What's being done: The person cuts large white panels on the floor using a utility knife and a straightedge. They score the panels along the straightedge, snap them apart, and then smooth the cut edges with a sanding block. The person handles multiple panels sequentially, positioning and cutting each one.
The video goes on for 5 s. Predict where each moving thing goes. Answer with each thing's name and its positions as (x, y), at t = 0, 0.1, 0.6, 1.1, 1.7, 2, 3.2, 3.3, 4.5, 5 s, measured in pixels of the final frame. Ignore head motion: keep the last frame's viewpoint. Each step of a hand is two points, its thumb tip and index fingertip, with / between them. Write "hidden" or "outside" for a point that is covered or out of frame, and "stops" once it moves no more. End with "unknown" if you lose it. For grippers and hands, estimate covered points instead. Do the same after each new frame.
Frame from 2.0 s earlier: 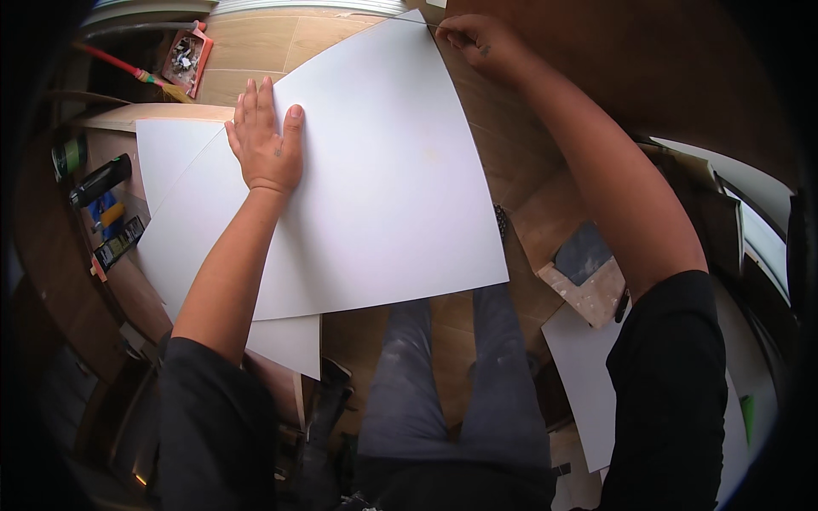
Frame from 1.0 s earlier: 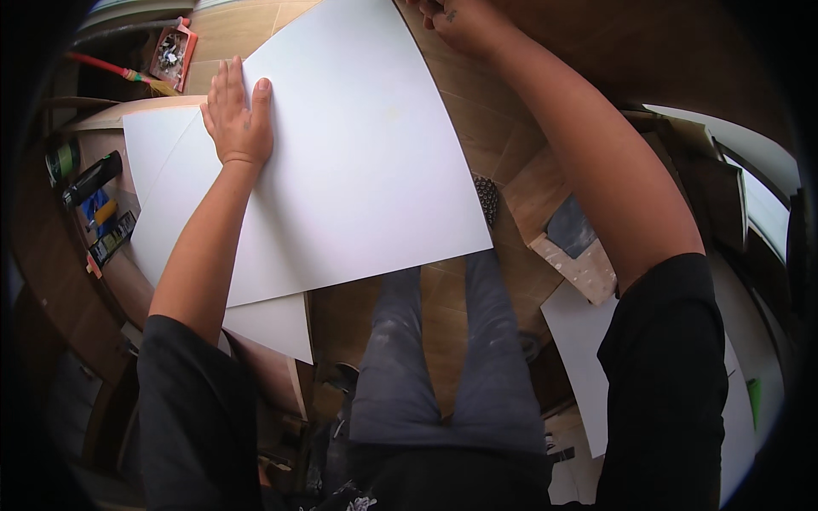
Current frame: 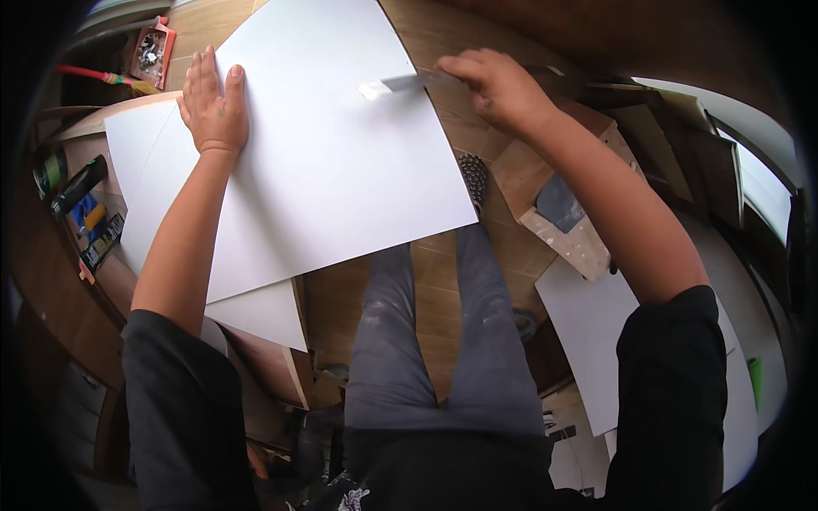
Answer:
flat metal blade with taped ends: (458, 75) (507, 174) (473, 107) (502, 139) (509, 175) (520, 209) (538, 220) (531, 220) (543, 157) outside
right hand: (476, 81)/(441, 62) (518, 176)/(483, 164) (491, 120)/(451, 97) (510, 152)/(473, 126) (518, 182)/(485, 158) (521, 213)/(491, 200) (524, 199)/(522, 210) (515, 201)/(514, 211) (532, 137)/(524, 134) outside

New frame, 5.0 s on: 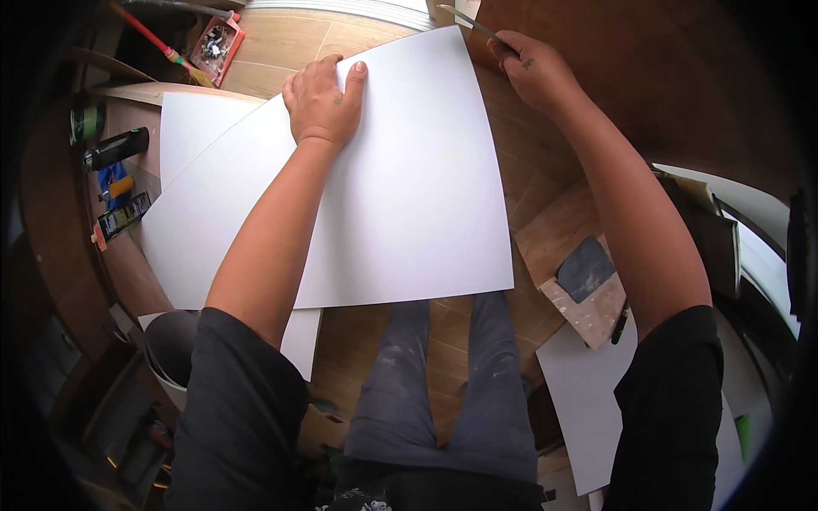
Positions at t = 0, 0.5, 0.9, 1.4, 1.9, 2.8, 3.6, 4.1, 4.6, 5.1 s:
flat metal blade with taped ends: (509, 50) (523, 95) (511, 48) (526, 110) (568, 264) (537, 119) (496, 80) (546, 279) (511, 138) (541, 228)
right hand: (501, 51)/(495, 50) (523, 104)/(502, 86) (509, 56)/(490, 41) (524, 116)/(501, 100) (552, 279)/(531, 264) (527, 128)/(507, 111) (491, 91)/(473, 81) (544, 279)/(523, 270) (506, 149)/(489, 131) (542, 235)/(522, 214)

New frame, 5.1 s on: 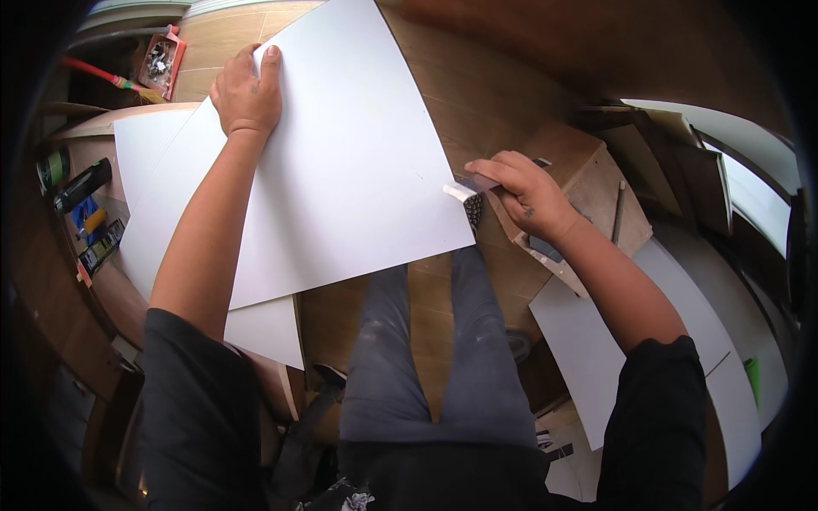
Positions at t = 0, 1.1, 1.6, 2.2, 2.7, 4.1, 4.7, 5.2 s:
flat metal blade with taped ends: (498, 176) (417, 26) outside (498, 190) (487, 155) (614, 221) stops
dark gray sandpaper sheet: (544, 247) (544, 247) (544, 247) (544, 247) (544, 247) (561, 229) (514, 220) (384, 84)
left hand: (273, 49)/(256, 45) (280, 50)/(262, 45) (281, 49)/(263, 46) (281, 50)/(262, 45) (276, 48)/(259, 44) (452, 260)/(476, 249) (233, 93)/(206, 80) (233, 94)/(210, 79)
right hand: (502, 183)/(475, 164) (426, 42)/(408, 32) (415, 9)/(397, 2) (507, 197)/(483, 185) (491, 169)/(469, 156) (558, 232)/(575, 240) (513, 242)/(520, 196) (389, 107)/(423, 72)

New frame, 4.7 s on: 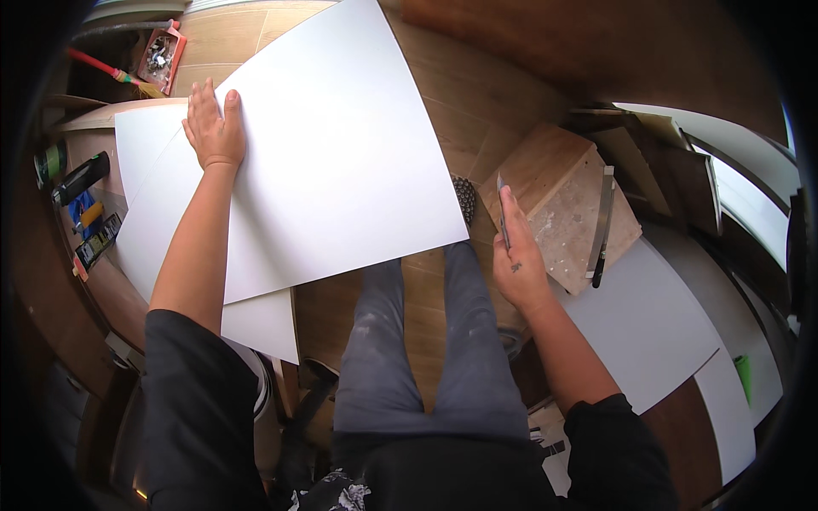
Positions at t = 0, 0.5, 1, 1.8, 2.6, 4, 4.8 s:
dark gray sandpaper sheet: (504, 213) (388, 89) (378, 81) (368, 65) (350, 30) (393, 165) (517, 283)
right hand: (504, 237)/(509, 194) (386, 109)/(419, 75) (380, 108)/(413, 66) (351, 69)/(385, 23) (339, 33)/outside (409, 205)/(436, 151) (515, 291)/(538, 264)

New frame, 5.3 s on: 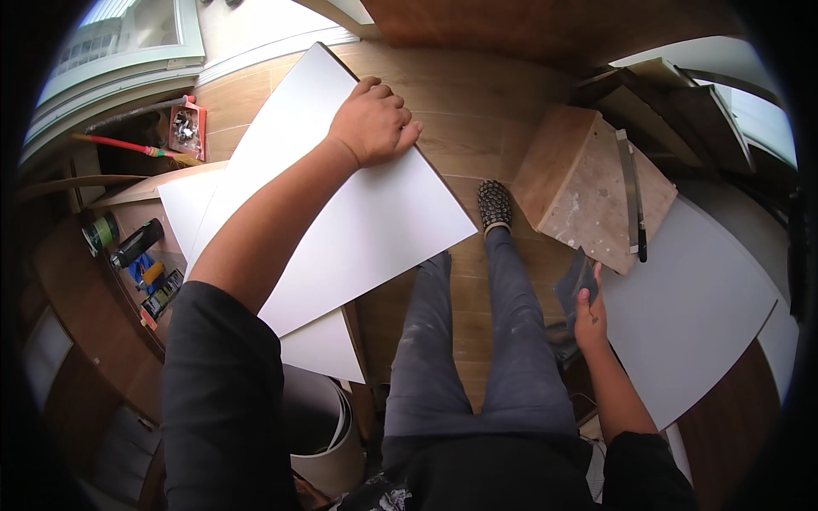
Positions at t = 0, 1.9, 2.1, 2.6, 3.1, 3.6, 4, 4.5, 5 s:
dark gray sandpaper sheet: (578, 287) (570, 266) (570, 266) (613, 236) (610, 202) (604, 206) stops
left hand: (413, 123)/(392, 124) (475, 275)/(491, 240) (451, 214)/(448, 190) (453, 180)/(428, 171) (478, 235)/(468, 224) (479, 236)/(465, 220) (540, 249)/(538, 198) (518, 297)/(537, 243) outside/(166, 500)
right hand: (583, 287)/(598, 265) (584, 271)/(589, 254) (584, 271)/(587, 255) (630, 234)/(625, 231) (633, 203)/(618, 196) (622, 231)/(631, 230) (561, 240)/(526, 230) (531, 264)/(537, 220) (546, 181)/(557, 159)

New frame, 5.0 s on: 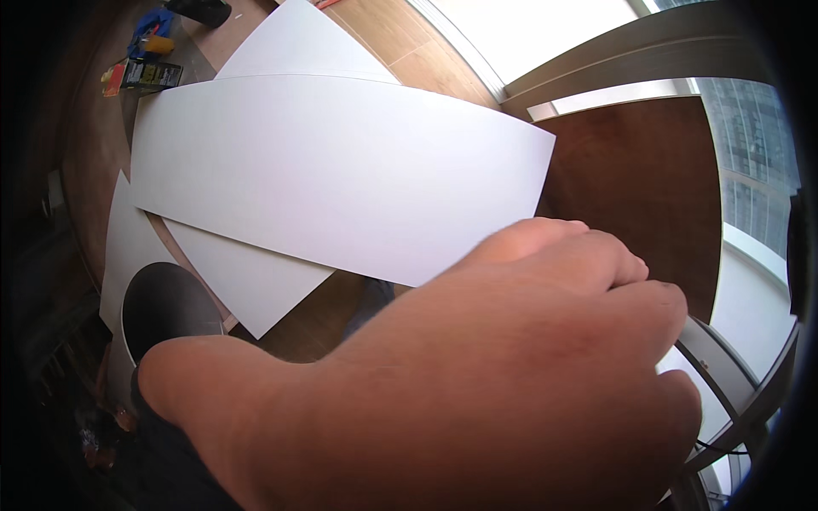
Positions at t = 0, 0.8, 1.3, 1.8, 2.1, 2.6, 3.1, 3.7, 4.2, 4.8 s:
large white panel: (339, 166) (310, 173) (297, 182) (333, 170) (375, 173) (406, 182) stops
metal file with black handle: (549, 356) (549, 356) (549, 356) (549, 356) (549, 356) (549, 356) (549, 344) (555, 365) (512, 306) (506, 312)
left hand: outside/(568, 480) (337, 282)/(346, 286) (330, 267)/(340, 269) (336, 275)/(343, 276) (379, 282)/(377, 268) (445, 192)/(448, 154) (435, 179)/(438, 141) (434, 175)/(435, 136) unknown
right hand: (544, 302)/(549, 294) (531, 265)/(519, 267) (534, 254)/(524, 257) (522, 258)/(513, 262) (512, 286)/(501, 288) (509, 360)/(506, 364) (532, 363)/(539, 365) (534, 367)/(529, 368) (485, 299)/(489, 289) (494, 303)/(485, 299)

